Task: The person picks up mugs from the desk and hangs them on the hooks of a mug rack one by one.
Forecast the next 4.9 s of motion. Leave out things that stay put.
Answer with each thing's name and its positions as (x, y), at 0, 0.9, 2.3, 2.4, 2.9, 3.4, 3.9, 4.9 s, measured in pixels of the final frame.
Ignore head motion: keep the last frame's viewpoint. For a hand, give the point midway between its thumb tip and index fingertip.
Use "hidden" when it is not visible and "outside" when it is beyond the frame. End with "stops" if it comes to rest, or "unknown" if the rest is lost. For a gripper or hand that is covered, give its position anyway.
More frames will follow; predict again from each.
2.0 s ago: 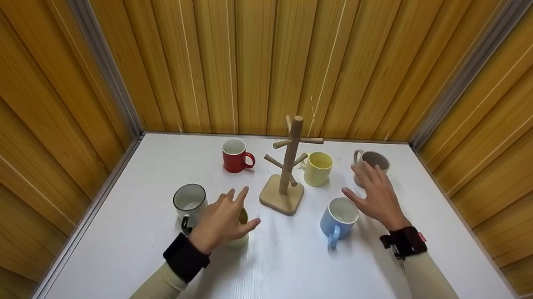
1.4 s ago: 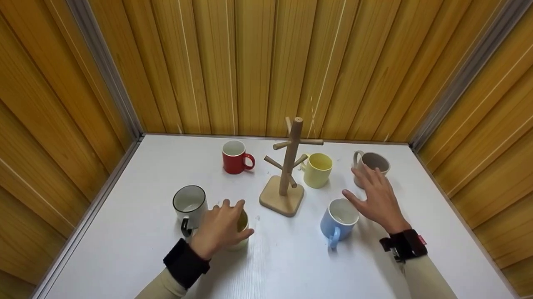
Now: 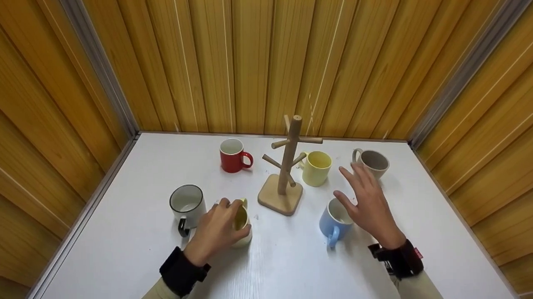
pale yellow mug: (240, 228) (255, 222) (268, 220) (269, 220) (274, 221) (277, 223) (279, 223) (283, 219)
left hand: (250, 218) (262, 215) (274, 219) (275, 219) (278, 221) stops

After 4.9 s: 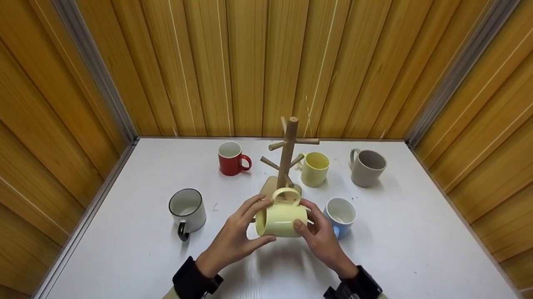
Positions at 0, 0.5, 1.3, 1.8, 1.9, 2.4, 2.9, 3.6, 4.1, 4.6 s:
pale yellow mug: (281, 220) (281, 219) (281, 216) (281, 213) (281, 212) (281, 210) (281, 209) (283, 207) (283, 203) (282, 200)
left hand: (278, 223) (276, 222) (276, 219) (277, 214) (277, 213) (279, 210) (278, 208) (280, 206) (281, 203) (281, 200)
right hand: (300, 213) (299, 213) (299, 212) (299, 211) (299, 210) (300, 208) (299, 207) (299, 206) (298, 203) (298, 200)

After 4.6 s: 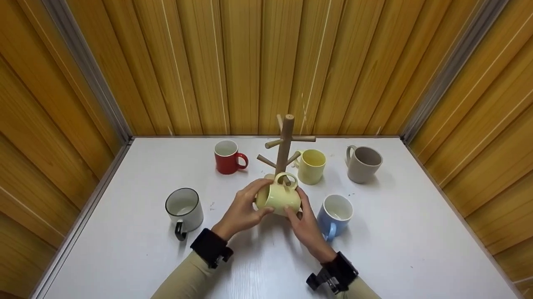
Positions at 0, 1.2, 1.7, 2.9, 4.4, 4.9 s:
left hand: (278, 198) (277, 196) (277, 194) (282, 188) (290, 168) (290, 169)

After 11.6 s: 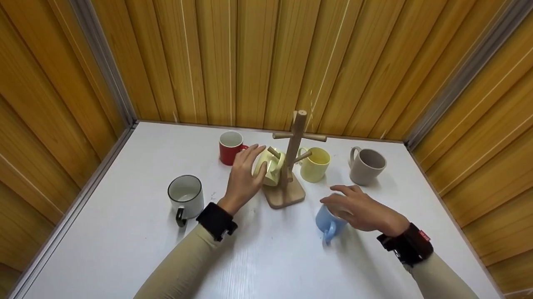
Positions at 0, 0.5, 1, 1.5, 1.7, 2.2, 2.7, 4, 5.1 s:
light blue mug: (331, 218) (331, 218) (332, 217) (328, 215) (321, 214) (309, 211) (297, 213) (289, 211) (292, 208)
left hand: (270, 157) (266, 162) (263, 169) (264, 177) (269, 183) (285, 203) (290, 216) (288, 216) (290, 210)
right hand: (334, 211) (336, 217) (335, 218) (333, 216) (329, 213) (318, 210) (309, 210) stops

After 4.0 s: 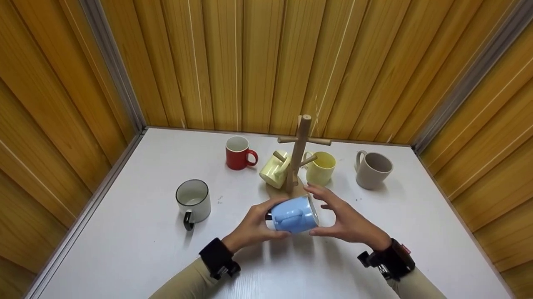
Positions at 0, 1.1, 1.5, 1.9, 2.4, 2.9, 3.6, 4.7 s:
light blue mug: (295, 215) (297, 211) (299, 209) (299, 206) (299, 204) (299, 203) (298, 199) (296, 196)
left hand: (294, 220) (296, 214) (294, 213) (294, 211) (294, 208) (293, 206) (291, 201) (289, 198)
right hand: (313, 213) (313, 213) (314, 209) (314, 206) (314, 202) (314, 198) (313, 194) (311, 191)

